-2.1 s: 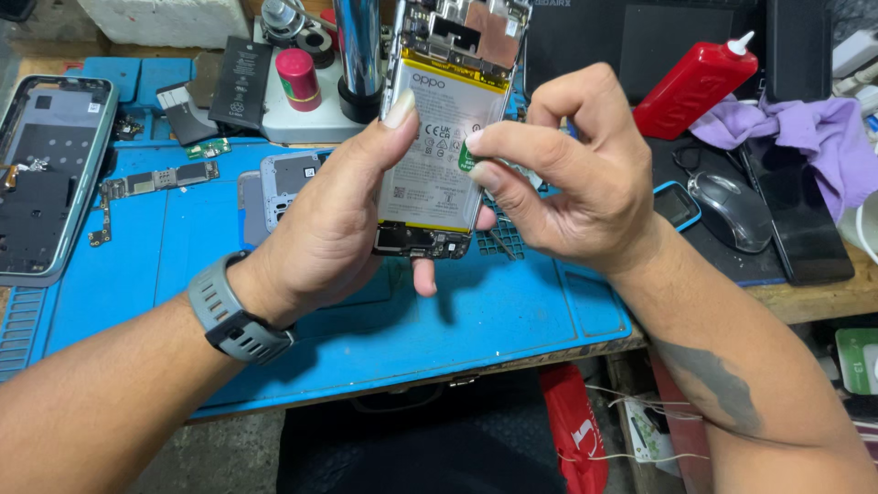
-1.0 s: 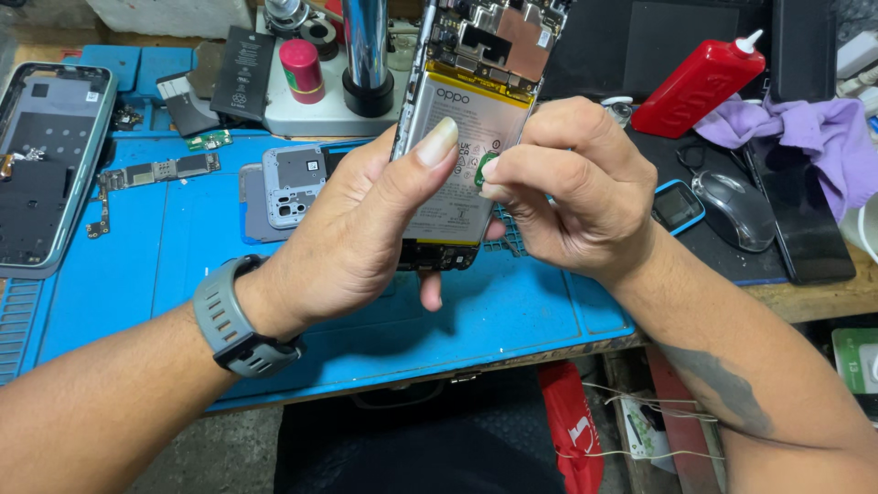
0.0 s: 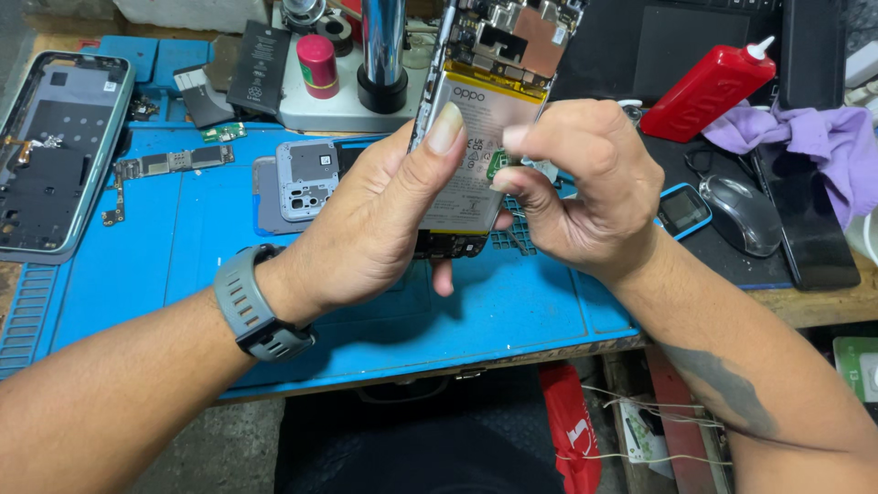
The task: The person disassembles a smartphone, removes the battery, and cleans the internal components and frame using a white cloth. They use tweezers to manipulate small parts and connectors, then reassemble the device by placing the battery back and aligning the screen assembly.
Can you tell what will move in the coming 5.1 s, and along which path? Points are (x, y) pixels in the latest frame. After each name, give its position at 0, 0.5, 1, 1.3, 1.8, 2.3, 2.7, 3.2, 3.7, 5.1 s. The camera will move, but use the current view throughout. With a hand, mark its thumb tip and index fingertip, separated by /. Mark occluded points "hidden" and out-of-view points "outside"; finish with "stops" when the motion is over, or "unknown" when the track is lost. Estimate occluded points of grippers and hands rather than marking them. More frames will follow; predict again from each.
opened smartphone body: (490, 123) (470, 120) (471, 126) (479, 136) (470, 144) (451, 134) (436, 233) (416, 308) (398, 314) (395, 317)
silver battery with yellow edges: (477, 151) (464, 143) (463, 148) (469, 152) (453, 161) (430, 159) (422, 247) (407, 312) (382, 315) (382, 319)
left hand: (451, 114)/(516, 152) (449, 115)/(506, 136) (455, 107)/(505, 147) (460, 140)/(504, 135) (451, 152)/(493, 157) (428, 152)/(468, 136) (434, 236)/(446, 226) (396, 324)/(410, 261) (394, 389)/(371, 345) (375, 386)/(370, 355)
right hand: (493, 175)/(525, 145) (496, 151)/(506, 124) (501, 143)/(501, 138) (521, 172)/(523, 124) (495, 176)/(507, 175) (480, 204)/(463, 140) (472, 282)/(464, 233) (424, 358)/(421, 318) (418, 362)/(421, 345) (440, 342)/(421, 323)

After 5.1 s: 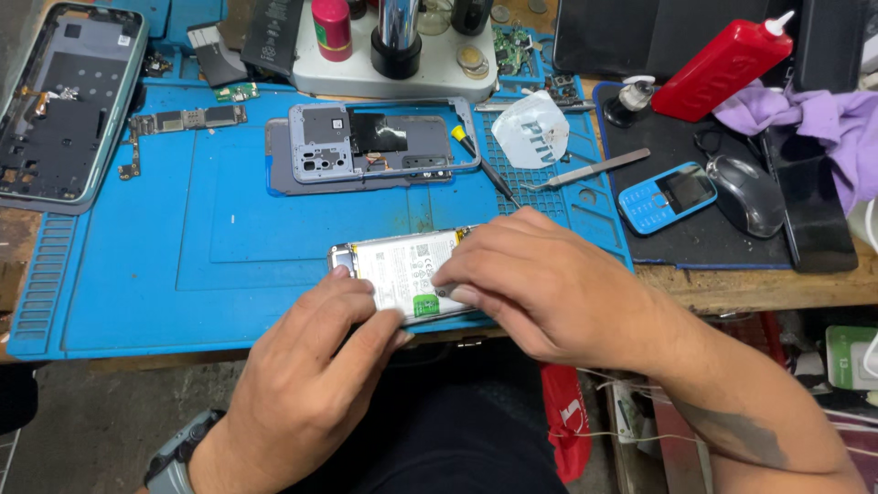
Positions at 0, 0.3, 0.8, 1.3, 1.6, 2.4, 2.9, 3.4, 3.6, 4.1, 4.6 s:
opened smartphone body: (418, 274) (414, 279) (425, 208) (462, 160) (481, 143) (464, 438) (452, 437) (447, 441) (443, 442) (443, 443) (460, 454)
left hand: (394, 341)/(392, 310) (384, 349)/(392, 339) (460, 372)/(341, 193) (472, 240)/(455, 138) (467, 217)/(472, 129) (462, 483)/(484, 363) (469, 485)/(484, 412) (457, 485)/(473, 407) (453, 490)/(472, 408) outside/(467, 405) (466, 491)/(485, 409)
right hand: (461, 302)/(444, 282) (429, 327)/(434, 305) (467, 190)/(463, 191) (488, 179)/(479, 173) (507, 184)/(491, 178) outside/(554, 492) outside outside outside/(538, 493) outside outside

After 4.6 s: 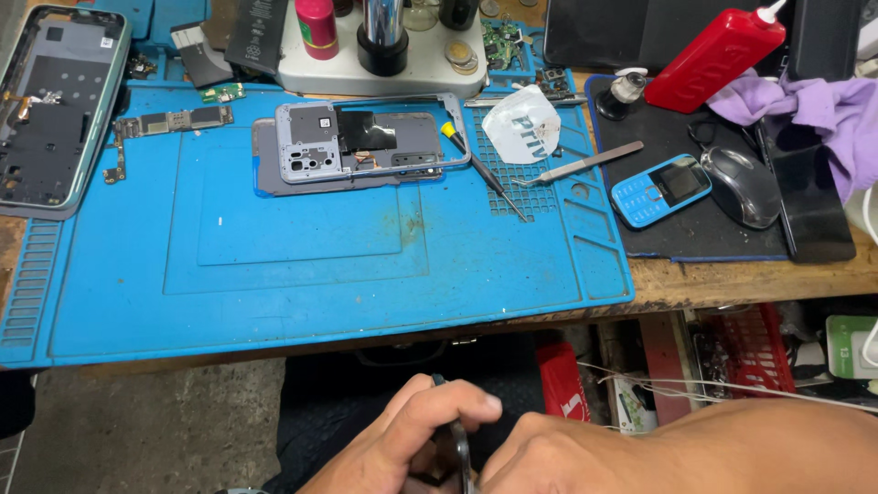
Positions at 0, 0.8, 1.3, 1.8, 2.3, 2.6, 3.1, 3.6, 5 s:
opened smartphone body: (461, 450) (438, 452) (410, 459) (432, 72) (423, 123) (444, 131) (373, 188) (387, 260) (401, 261)
silver battery with yellow edges: hidden (457, 450) (488, 467) (560, 60) (538, 110) (558, 120) outside (750, 273) (714, 228)
blue keypad phone: (660, 189) (660, 189) (660, 189) (660, 189) (660, 189) (660, 189) (660, 189) (660, 189) (689, 155)
left hand: (468, 488)/(485, 405) outside/(468, 395) (430, 375)/(472, 433) (493, 39)/outside (479, 101)/(497, 73) (492, 134)/(513, 104) (409, 212)/(430, 134) (454, 265)/(492, 209) (472, 296)/(493, 203)
right hand: outside outside outside/(595, 481) (572, 76)/outside (529, 129)/(525, 99) (547, 153)/(543, 123) outside (739, 291)/(710, 252) (693, 178)/(657, 129)

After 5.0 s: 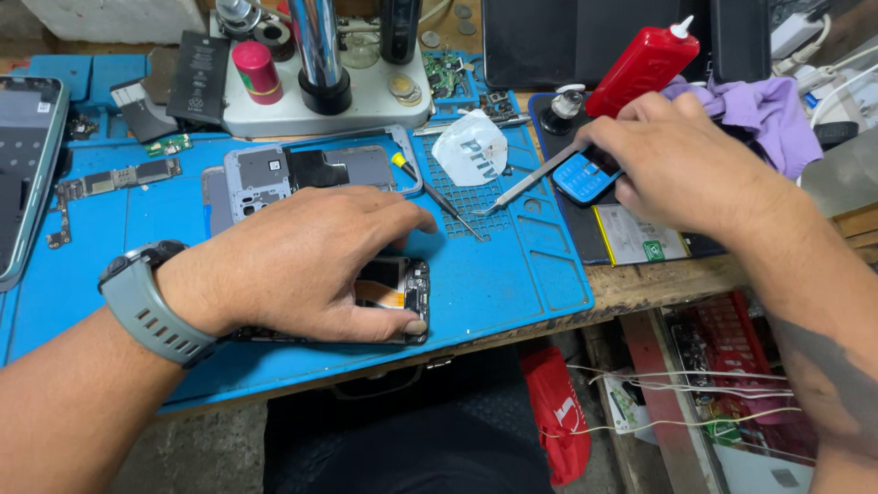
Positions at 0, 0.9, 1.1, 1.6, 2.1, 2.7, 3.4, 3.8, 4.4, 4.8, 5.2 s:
opened smartphone body: (350, 299) (352, 301) (358, 292) (364, 290) (349, 294) (319, 309) stops
silver battery with yellow edges: (639, 235) (639, 235) (639, 235) (639, 235) (639, 235) (639, 249) (469, 207) (461, 198) (470, 236) (373, 184) (305, 191)
lavender phone midframe: (324, 170) (324, 170) (324, 170) (324, 170) (324, 170) (324, 170) (292, 193) (297, 191) (267, 199) (277, 209) (260, 199)
left hand: (411, 329)/(424, 235) (417, 333)/(431, 219) (415, 324)/(429, 208) (419, 327)/(431, 211) (425, 311)/(430, 209) (257, 391)/(237, 236) (260, 247)/(234, 157) (263, 243)/(241, 135) (231, 251)/(203, 123) (237, 261)/(216, 111) (241, 245)/(216, 111)
right hand: (622, 184)/(583, 143) (606, 14)/(630, 26) (836, 71)/(782, 128) (700, 119)/(709, 176) (710, 108)/(718, 167) (629, 283)/(628, 202) (475, 247)/(449, 177) (425, 165)/(410, 165) (458, 288)/(442, 197) (369, 235)/(343, 133) (313, 241)/(280, 161)

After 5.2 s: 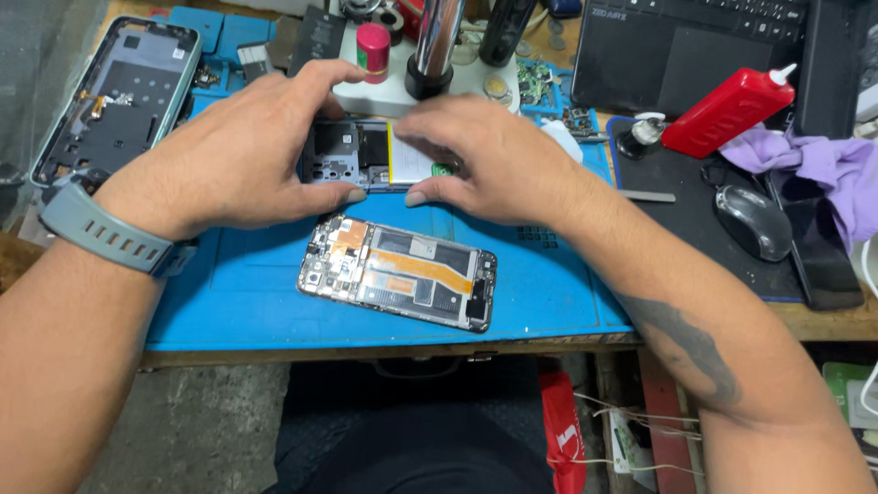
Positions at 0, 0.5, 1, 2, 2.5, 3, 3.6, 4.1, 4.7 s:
opened smartphone body: (398, 273) (405, 267) (493, 211) (512, 152) (509, 151) (499, 155) (484, 150) stops
silver battery with yellow edges: (418, 155) (410, 99) stops
lavender phone midframe: (377, 154) (356, 136) stops
bubble wrap package with red writing: hidden hidden hidden hidden hidden hidden (631, 49) (658, 30) (658, 30)
clear plastic film: (420, 276) (424, 270) (444, 247) (503, 175) (499, 174) (491, 178) (474, 175) (468, 168) (470, 178)
left hand: (347, 194)/(358, 66) (364, 308)/(399, 170) (459, 252)/(592, 81) (541, 31)/(608, 45) (528, 32)/(599, 41) (511, 35)/(592, 42) (455, 15)/(566, 35) outside/(556, 30) (454, 33)/(556, 24)
right hand: (411, 204)/(400, 123) (499, 215)/(492, 149) (526, 223)/(505, 172) (711, 204)/(738, 162) (720, 194)/(744, 164) (713, 157)/(733, 139) (624, 46)/(633, 37) (580, 89)/(632, 89) (502, 141)/(523, 143)

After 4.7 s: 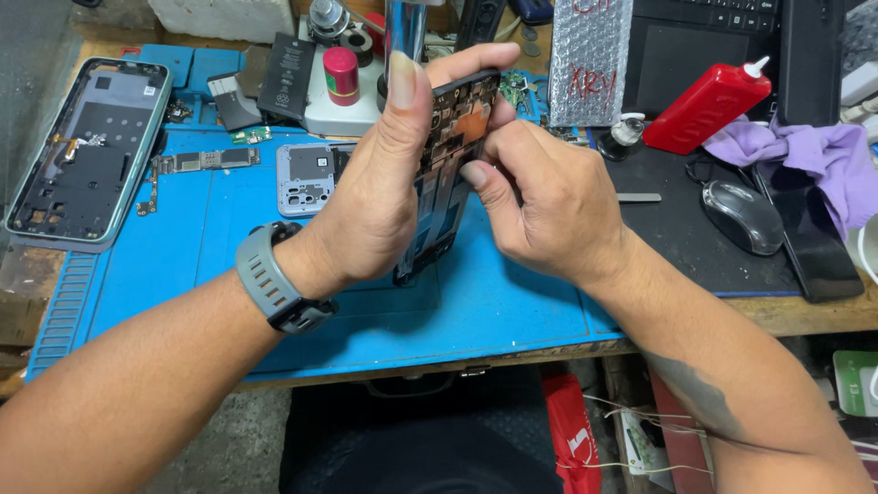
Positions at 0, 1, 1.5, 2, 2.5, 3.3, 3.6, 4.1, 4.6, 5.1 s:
opened smartphone body: (446, 176) (478, 166) (458, 168) (455, 173) (466, 172) (476, 172) (476, 184) (476, 165) (497, 163) (512, 173)
clear plastic film: (439, 206) (461, 209) (448, 214) (447, 213) (447, 246) (445, 241) (445, 269) (452, 257) (464, 284) (473, 292)
left hand: (396, 76)/(507, 52) (430, 99)/(546, 98) (413, 97)/(526, 84) (407, 94)/(522, 80) (420, 115)/(532, 102) (424, 114)/(540, 94) (431, 128)/(544, 105) (426, 96)/(544, 80) (459, 142)/(526, 180) (477, 160)/(531, 186)
right hand: (470, 165)/(492, 165) (497, 194)/(507, 195) (471, 190)/(494, 187) (471, 178)/(499, 181) (465, 267)/(467, 262) (452, 235)/(454, 219) (466, 282)/(450, 274) (455, 255)/(445, 228) (479, 268)/(453, 257) (476, 274)/(471, 271)

